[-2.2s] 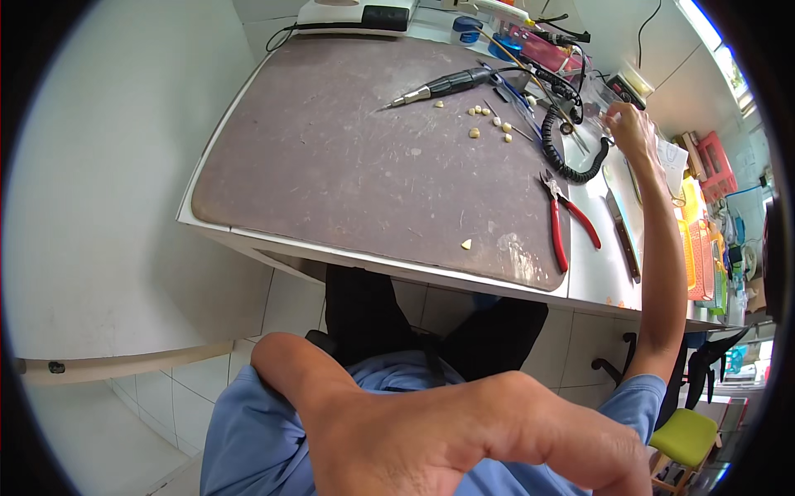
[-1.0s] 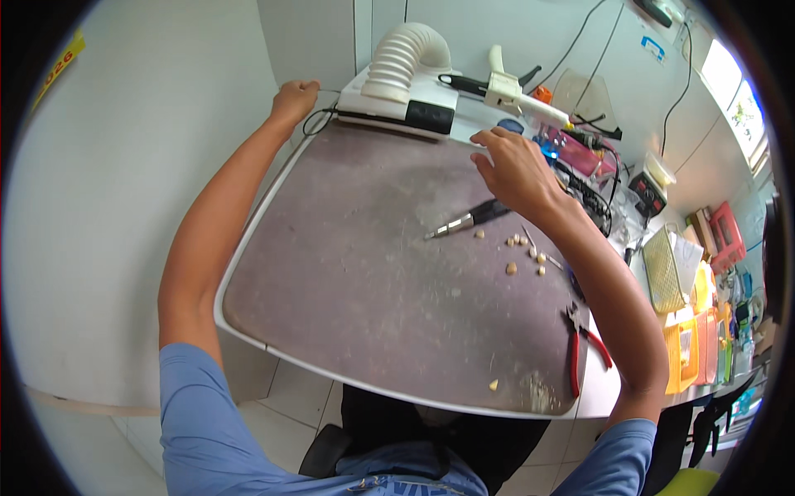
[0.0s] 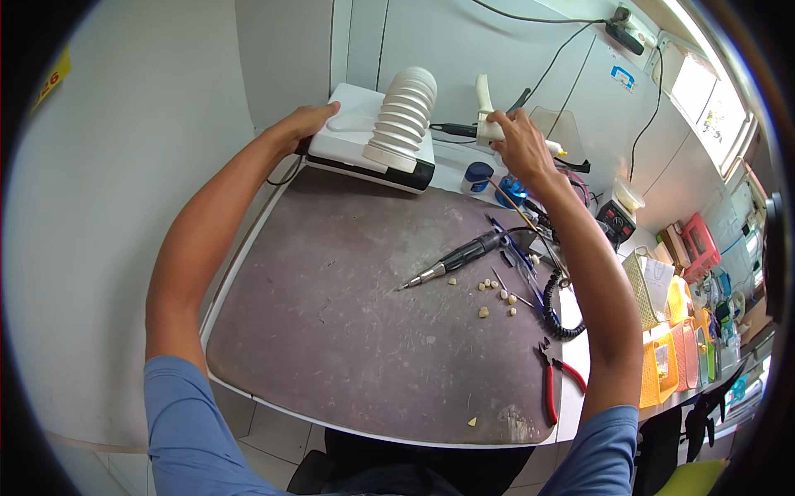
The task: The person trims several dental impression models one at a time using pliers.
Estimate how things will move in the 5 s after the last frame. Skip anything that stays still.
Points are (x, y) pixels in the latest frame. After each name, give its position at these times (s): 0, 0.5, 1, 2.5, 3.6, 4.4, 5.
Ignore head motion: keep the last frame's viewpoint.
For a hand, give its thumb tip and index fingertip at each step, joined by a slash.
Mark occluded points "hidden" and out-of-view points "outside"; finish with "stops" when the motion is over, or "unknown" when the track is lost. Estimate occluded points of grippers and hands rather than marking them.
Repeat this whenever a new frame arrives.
white dust extractor with ribbed hose: (373, 134) (357, 199) (358, 206) (353, 198) stops
white dispensing gun with black lever: (489, 126) (465, 140) (401, 107) (415, 139) stops
black rotary handpiece with coiled cord: (462, 255) (462, 255) (462, 255) (732, 289) (663, 334) (570, 345) (562, 346)
left hand: (338, 101)/(330, 119) (293, 166)/(293, 184) (295, 174)/(292, 195) (655, 294)/(643, 250) (643, 242)/(641, 250) (524, 336)/(556, 314) (504, 359)/(535, 349)
right hand: (495, 143)/(490, 115) (468, 143)/(457, 120) (400, 121)/(399, 95) (686, 274)/(722, 212) (626, 319)/(635, 282) (613, 237)/(612, 233) (580, 238)/(580, 235)

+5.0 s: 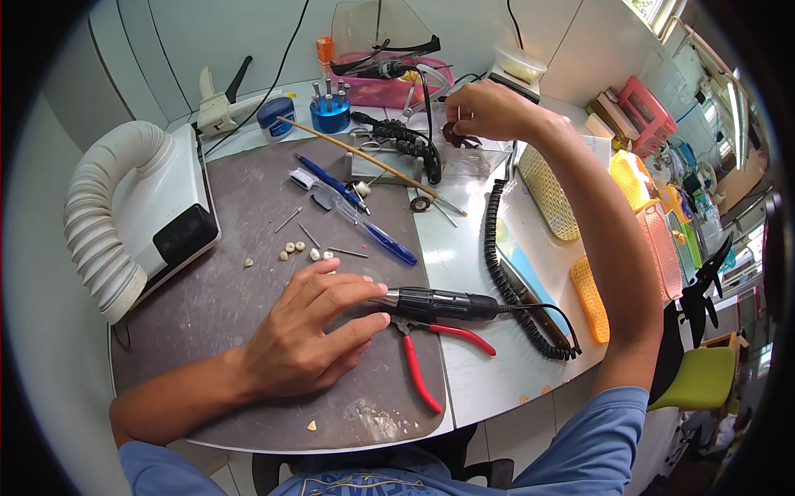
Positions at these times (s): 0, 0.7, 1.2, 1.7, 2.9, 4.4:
black rotary handpiece with coiled cord: (435, 303) (435, 304) (435, 300) (435, 300) (427, 287) (409, 319)
small metal rotary bur: hidden hidden hidden hidden (302, 259) (310, 289)
left hand: (352, 336)/(382, 321) (349, 335)/(376, 316) (350, 306)/(370, 292) (340, 368)/(354, 358) (299, 285)/(315, 267) (308, 312)/(313, 286)
right hand: (461, 134)/(460, 130) (481, 150)/(473, 156) (489, 150)/(487, 153) (507, 154)/(502, 155) (418, 292)/(431, 254) (397, 331)/(391, 295)

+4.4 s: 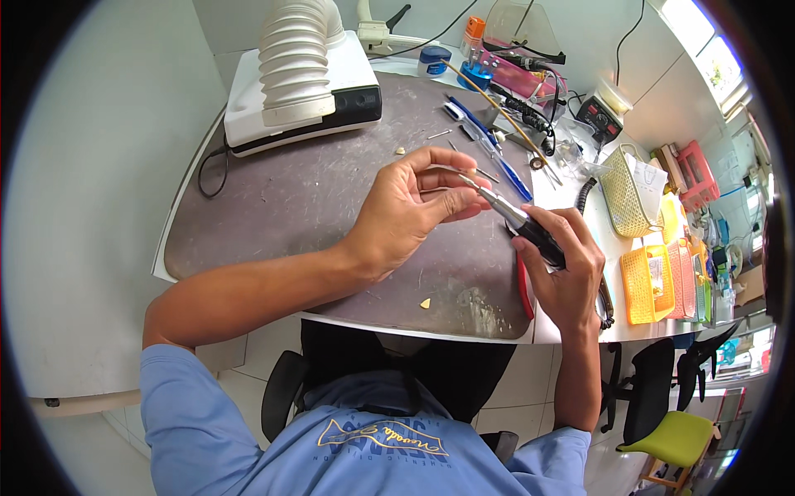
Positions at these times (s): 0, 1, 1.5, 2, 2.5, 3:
black rotary handpiece with coiled cord: (532, 229) (497, 214) (514, 225) stops
pink dental arch model: hidden hidden hidden hidden (644, 255) (685, 264)
small metal rotary bur: (468, 181) (438, 198) stops
left hand: (475, 191)/(480, 176) (578, 448)/(564, 448) outside (632, 486)/outside (653, 480)/(658, 485) (615, 365)/(621, 346)
right hand: (519, 237)/(530, 204) (486, 216)/(493, 202) (652, 286)/(653, 274) (658, 253)/(656, 250) (650, 250)/(652, 248) (688, 269)/(701, 263)

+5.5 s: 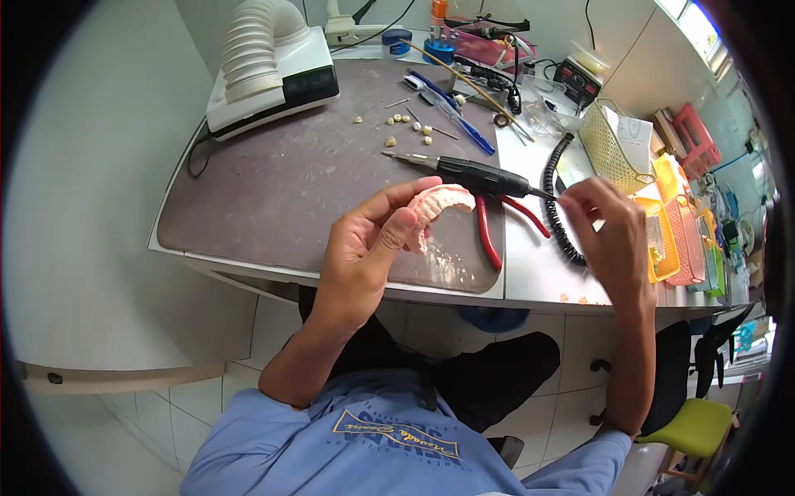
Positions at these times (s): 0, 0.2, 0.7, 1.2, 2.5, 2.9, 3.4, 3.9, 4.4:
red-handled cutting pliers: (497, 217) (487, 219) (539, 254) (510, 374) hidden (474, 377) (469, 385) (466, 387) (463, 386)
pink dental arch model: (440, 202) (435, 214) (448, 274) (474, 332) (427, 341) (436, 344) (443, 356) stops
blue waste bin: (493, 317) (493, 317) (493, 317) (493, 317) (458, 325) (465, 326) stops
left hand: (416, 203)/(437, 174) (401, 206)/(433, 186) (448, 291)/(461, 246) (484, 338)/(483, 325) (440, 343)/(429, 333) (447, 348)/(440, 331) (454, 363)/(452, 345) (453, 363)/(449, 347) (448, 367)/(445, 351)
right hand: (557, 207)/(568, 201) (492, 242)/(521, 203) (536, 264)/(558, 256) (504, 377)/(514, 355) (430, 353)/(432, 348) (468, 378)/(471, 353) (464, 389)/(467, 363) (459, 388)/(464, 366) (458, 386)/(460, 369)

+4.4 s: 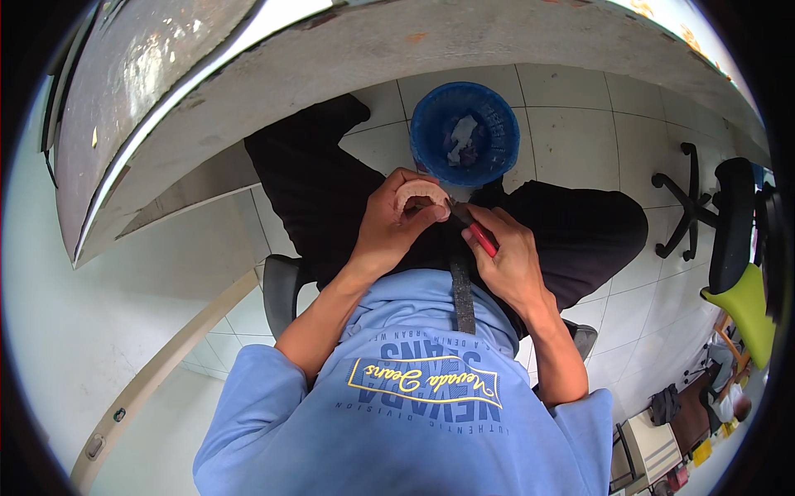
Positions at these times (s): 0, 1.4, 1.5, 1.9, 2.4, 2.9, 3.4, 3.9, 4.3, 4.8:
pink dental arch model: (421, 192) (424, 199) (425, 199) (430, 198) (438, 200) (440, 194) (445, 199) (442, 201) (435, 195) (445, 198)
left hand: (443, 206)/(433, 181) (448, 210)/(436, 187) (448, 211)/(437, 189) (458, 214)/(449, 190) (462, 214)/(453, 192) (463, 219)/(459, 207) (462, 223)/(460, 208) (457, 216)/(451, 202) (449, 204)/(443, 209) (452, 193)/(453, 205)
right hand: (470, 231)/(467, 202) (477, 227)/(468, 178) (477, 228)/(468, 183) (477, 227)/(471, 184) (481, 228)/(477, 182) (480, 226)/(478, 181) (482, 235)/(477, 188) (482, 237)/(470, 195) (478, 223)/(478, 206) (482, 228)/(472, 178)

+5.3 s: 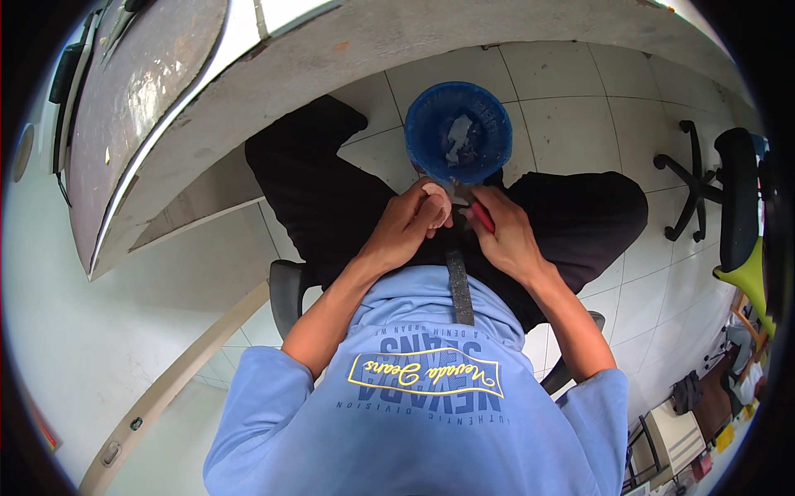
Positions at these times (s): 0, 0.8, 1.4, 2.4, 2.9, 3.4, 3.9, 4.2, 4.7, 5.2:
red-handled cutting pliers: (477, 211) (485, 213) (495, 199) (493, 100) (566, 157) (603, 196) (624, 222) (586, 223) (535, 240) (514, 248)
pink dental arch model: (439, 195) (445, 197) (460, 194) hidden hidden hidden hidden hidden hidden hidden
yellow dental arch model: hidden hidden hidden hidden hidden hidden hidden (526, 216) (469, 194) (459, 207)
left hand: (443, 189)/(446, 206) (446, 189)/(450, 209) (464, 192)/(470, 196) unknown
right hand: (470, 218)/(464, 193) (479, 212)/(471, 182) (487, 204)/(483, 184) (495, 122)/(487, 24) (305, 32)/outside (396, 132)/(343, 83) (600, 213)/(624, 181) (564, 219)/(570, 189) (521, 248)/(524, 215) (493, 258)/(492, 225)

